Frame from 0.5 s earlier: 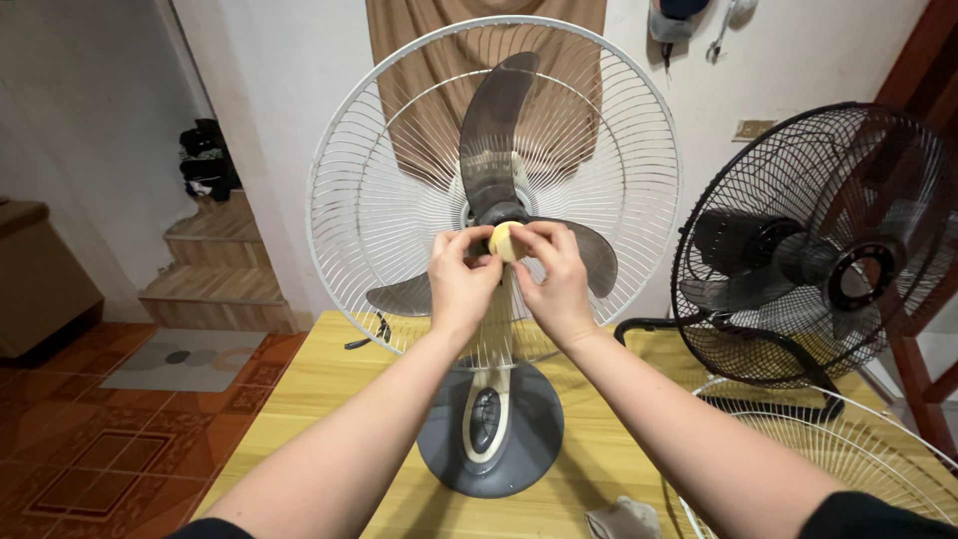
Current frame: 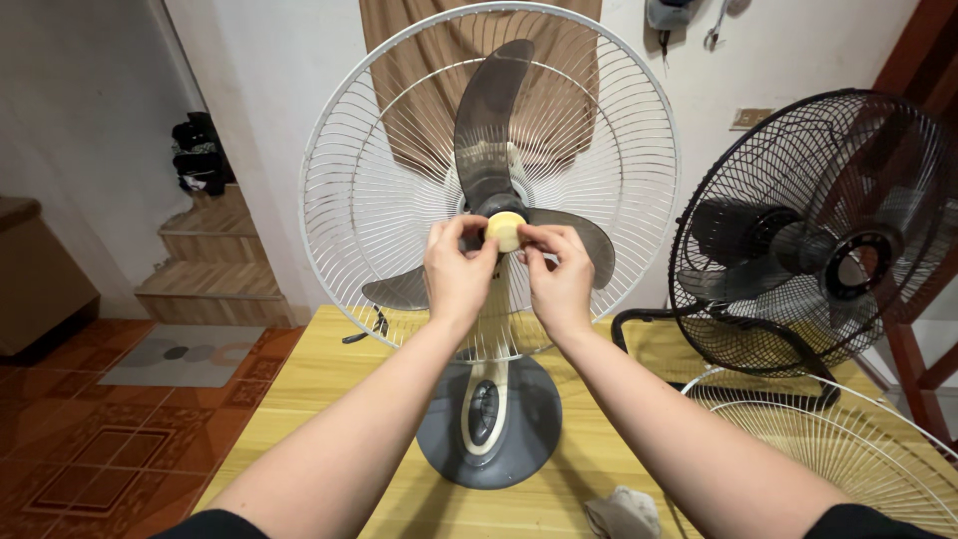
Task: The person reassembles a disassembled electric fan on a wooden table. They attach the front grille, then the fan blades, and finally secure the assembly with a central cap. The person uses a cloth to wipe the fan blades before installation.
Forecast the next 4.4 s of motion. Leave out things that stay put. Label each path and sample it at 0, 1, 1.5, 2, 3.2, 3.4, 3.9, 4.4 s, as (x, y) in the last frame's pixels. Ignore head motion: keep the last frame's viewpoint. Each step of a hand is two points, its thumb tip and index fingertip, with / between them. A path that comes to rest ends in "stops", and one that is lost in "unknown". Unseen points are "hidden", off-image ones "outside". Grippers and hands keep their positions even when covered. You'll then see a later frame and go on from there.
left hand: (493, 240)/(483, 223) (505, 246)/(494, 223) (491, 246)/(484, 227) (469, 223)/(463, 216) (468, 215)/(451, 213) (493, 250)/(485, 238) (496, 239)/(495, 224) (493, 238)/(486, 212)
right hand: (529, 246)/(521, 228) (529, 240)/(519, 225) (511, 245)/(518, 230) (496, 264)/(496, 228) (493, 225)/(525, 243) (498, 220)/(527, 249) (528, 220)/(512, 256) (518, 225)/(503, 262)

